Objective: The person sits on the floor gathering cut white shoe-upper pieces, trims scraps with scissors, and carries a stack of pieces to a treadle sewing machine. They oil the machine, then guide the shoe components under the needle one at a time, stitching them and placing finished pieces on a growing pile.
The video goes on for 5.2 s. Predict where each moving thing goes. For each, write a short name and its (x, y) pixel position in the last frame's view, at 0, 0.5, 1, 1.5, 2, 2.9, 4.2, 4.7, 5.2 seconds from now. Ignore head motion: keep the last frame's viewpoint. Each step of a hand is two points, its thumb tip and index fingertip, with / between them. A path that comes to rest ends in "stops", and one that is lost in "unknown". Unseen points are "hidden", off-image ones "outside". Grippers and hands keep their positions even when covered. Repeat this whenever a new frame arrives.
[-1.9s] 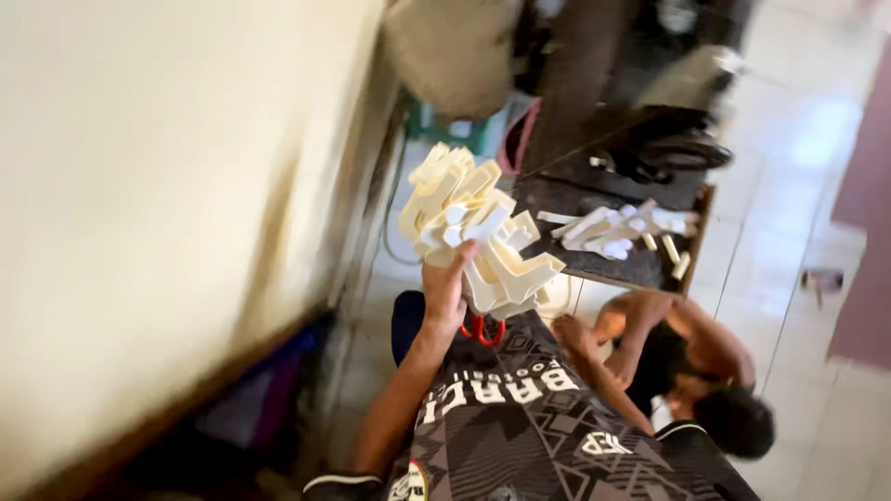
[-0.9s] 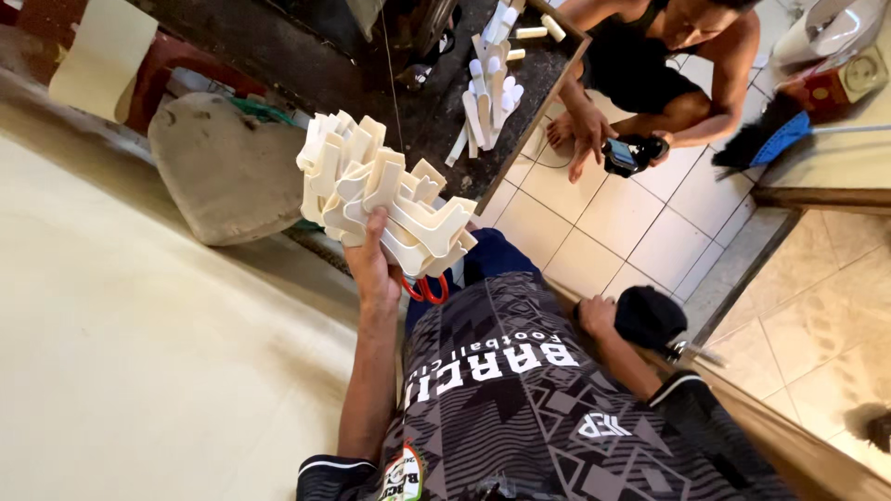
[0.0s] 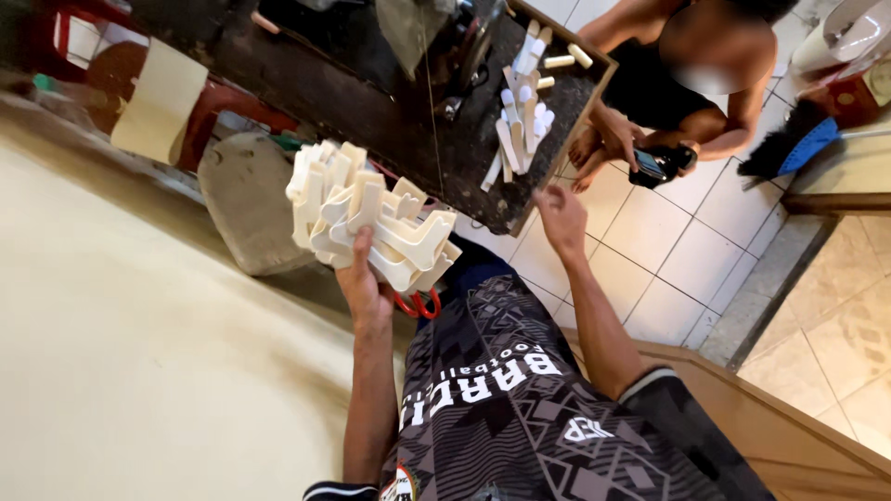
stack of cream shoe-upper pieces: (369, 218) (325, 133) (316, 122) (300, 116) (244, 109) (182, 73) outside outside outside
red-handled scissors: (415, 298) (358, 231) (341, 221) (317, 217) (285, 202) (310, 73) (321, 71) (284, 24) (287, 19)
small bunch of white strips: (530, 53) (532, 38) (531, 40) (581, 76) (505, 117) (505, 117) hidden hidden hidden
left hand: (365, 234)/(350, 215) (318, 153)/(309, 140) (310, 138)/(300, 126) (290, 130)/(287, 115) (237, 118)/(235, 108) (196, 95)/(178, 85) outside outside outside
right hand: (534, 193)/(548, 184) (519, 24)/(551, 17) (519, 38)/(530, 47) (563, 78)/(565, 87) (436, 142)/(442, 142) (306, 94)/(312, 53) (324, 97)/(332, 66) (287, 46)/(295, 13) (291, 42)/(299, 10)

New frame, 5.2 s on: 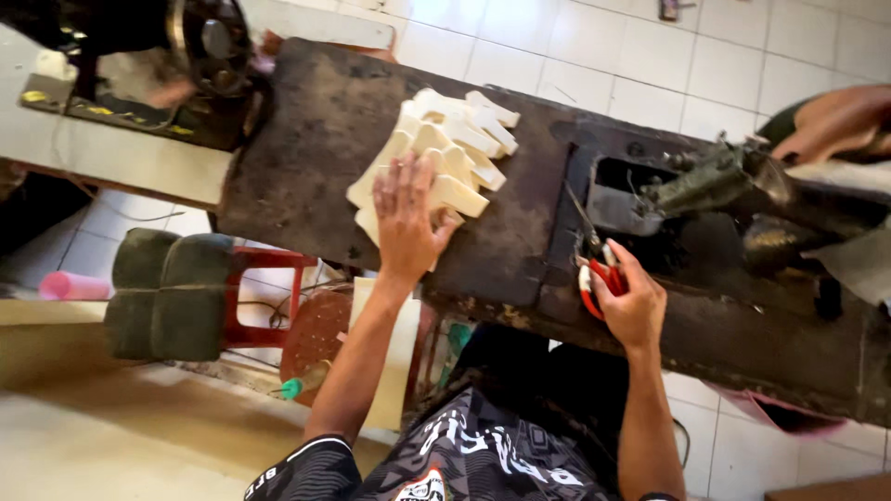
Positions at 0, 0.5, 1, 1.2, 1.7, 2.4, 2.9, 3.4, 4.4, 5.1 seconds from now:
red-handled scissors: (593, 253) (646, 300) (734, 296) (743, 298) stops
single cream shoe-upper piece: hidden (392, 201) (540, 283) (550, 273) (565, 283) (567, 288) (575, 285) (569, 285) (451, 222) (653, 302)
left hand: (445, 211)/(424, 158) (424, 205)/(413, 182) (545, 248)/(540, 234) (558, 238)/(550, 228) (573, 248)/(570, 239) (570, 250)/(569, 241) (569, 247)/(565, 239) (564, 247)/(559, 239) (427, 191)/(418, 178) (623, 275)/(633, 270)
right hand: (595, 274)/(613, 242) (641, 316)/(666, 286) (733, 307)/(763, 292) (708, 289)/(734, 270) (641, 227)/(647, 223) (653, 226)/(659, 230) (652, 221)/(657, 221) (648, 232)/(655, 227) (468, 203)/(463, 155) (640, 261)/(632, 262)

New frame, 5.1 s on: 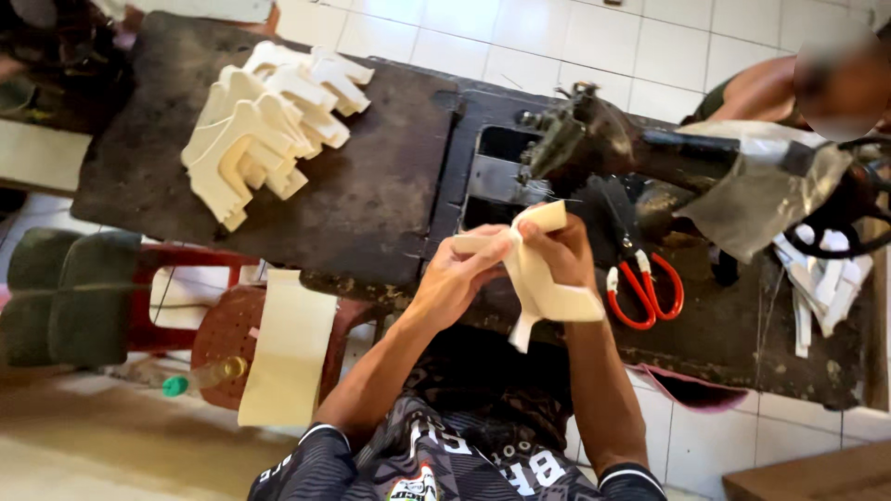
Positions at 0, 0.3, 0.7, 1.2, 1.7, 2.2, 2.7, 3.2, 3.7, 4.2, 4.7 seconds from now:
single cream shoe-upper piece: (536, 271) (495, 231) (495, 236) (484, 256) (520, 265) (542, 252) (523, 239) (527, 269) (517, 265) (511, 276) (516, 262)
left hand: (497, 242)/(513, 238) (442, 219)/(455, 209) (472, 257)/(445, 214) (486, 225)/(492, 228) (518, 226)/(504, 200) (516, 233)/(521, 220) (514, 252)/(515, 242) (510, 276)/(512, 262) (491, 245)/(503, 233) (482, 258)/(487, 232) (488, 235)/(491, 223)
right hand: (523, 229)/(520, 232) (552, 222)/(515, 223) (526, 236)/(531, 208) (510, 251)/(499, 237) (533, 266)/(522, 254) (547, 242)/(551, 235) (525, 261)/(523, 249) (524, 271)/(524, 262) (523, 246)/(526, 243) (538, 205)/(557, 195) (564, 208)/(566, 196)

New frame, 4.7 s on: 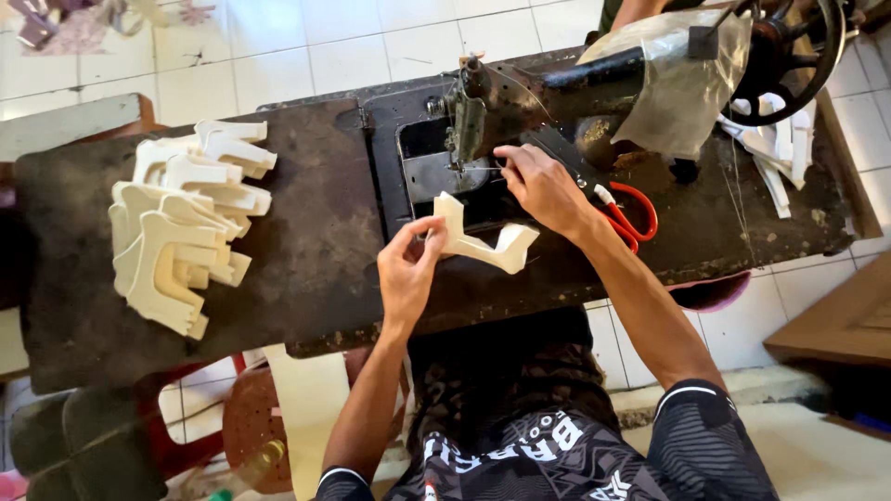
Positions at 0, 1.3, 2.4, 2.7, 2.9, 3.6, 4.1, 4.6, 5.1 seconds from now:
single cream shoe-upper piece: (480, 245) (502, 218) (497, 204) (502, 202) (501, 202) (504, 200) (505, 204) (504, 204) (499, 231)
left hand: (442, 231)/(441, 217) (460, 238)/(472, 217) (463, 220)/(463, 204) (465, 217)/(465, 203) (466, 217)/(466, 203) (463, 213)/(465, 201) (462, 213)/(458, 201) (462, 213)/(459, 201) (475, 258)/(459, 228)
right hand: (506, 172)/(502, 159) (477, 186)/(479, 178) (501, 184)/(505, 179) (507, 146)/(505, 137) (493, 86)/(467, 75) (487, 177)/(510, 172) (497, 181)/(487, 166) (496, 176)/(496, 173) (462, 88)/(455, 92)

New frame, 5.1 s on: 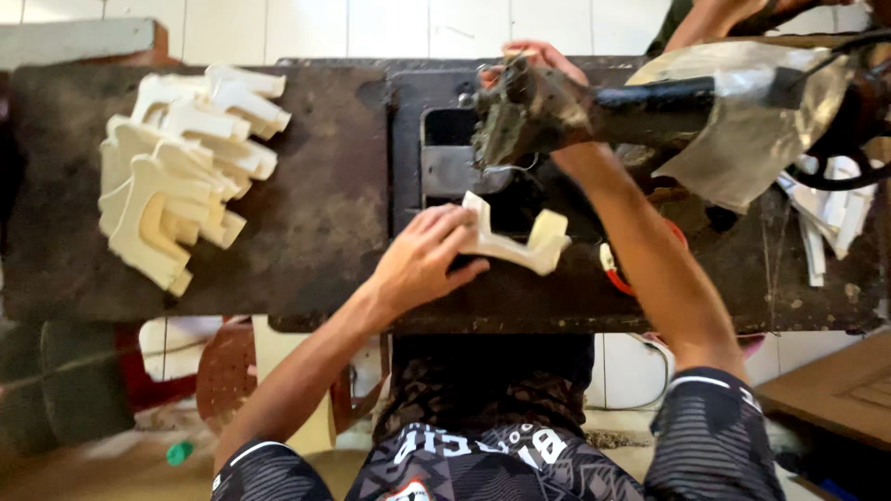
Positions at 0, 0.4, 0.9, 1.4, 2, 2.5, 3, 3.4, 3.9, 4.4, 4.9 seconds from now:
single cream shoe-upper piece: (512, 245) (431, 245) (293, 216) stops
clear oil bottle with green cap: hidden hidden (145, 474) (182, 452) (485, 309) (445, 330) (452, 303) (450, 305) (394, 304) (170, 440) (199, 436)
left hand: (481, 265)/(470, 231) (374, 256)/(360, 240) (171, 409)/(167, 402) (203, 410)/(179, 414) (451, 240)/(447, 205) (447, 222)/(436, 179) (439, 214)/(424, 179) (436, 212)/(425, 180) (390, 313)/(389, 259) (180, 409)/(155, 420) (230, 396)/(170, 449)
right hand: (504, 77)/(495, 80) (520, 194)/(520, 179) (356, 344)/(351, 331) (319, 389)/(306, 364) (465, 336)/(465, 295) (452, 336)/(435, 322) (474, 296)/(440, 295) (466, 303)/(438, 298) (393, 349)/(411, 263) (279, 375)/(249, 320) (324, 297)/(320, 273)

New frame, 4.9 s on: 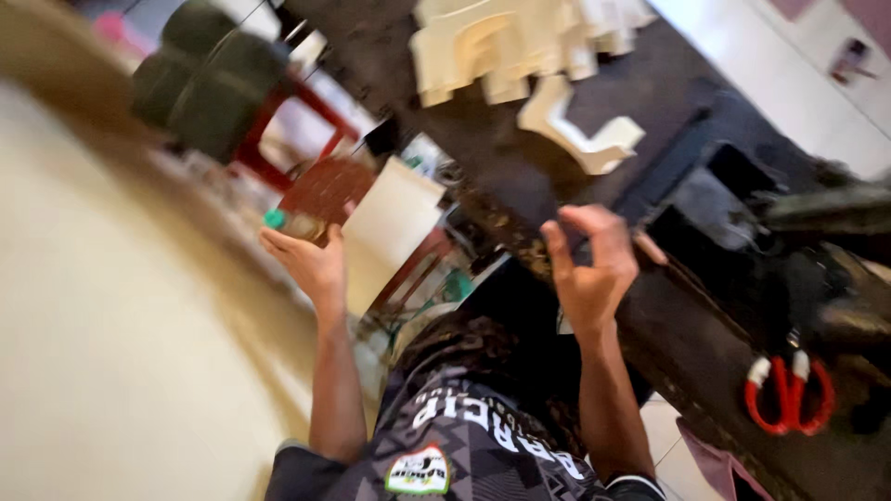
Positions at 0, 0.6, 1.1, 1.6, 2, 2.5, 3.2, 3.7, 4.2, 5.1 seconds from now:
single cream shoe-upper piece: (574, 136) (618, 223) (686, 302) (707, 309) (697, 291) (715, 294) (731, 292) (739, 293) (732, 287) (755, 263)
left hand: (339, 219)/(270, 216) (588, 203)/(600, 193) (658, 286)/(672, 261) (660, 276)/(690, 270) (668, 268)/(694, 259) (678, 270)/(693, 258) (691, 269)/(701, 257) (698, 264)/(706, 255) (688, 261)/(702, 252) (694, 256)/(738, 239)
right hand: (543, 219)/(567, 200) (629, 267)/(656, 244) (694, 271)/(706, 280) (702, 255)/(713, 251) (690, 259)/(708, 263) (704, 258)/(710, 259) (808, 206)/(818, 182) (740, 231)/(751, 212) (711, 250)/(711, 245) (716, 276)/(737, 255)

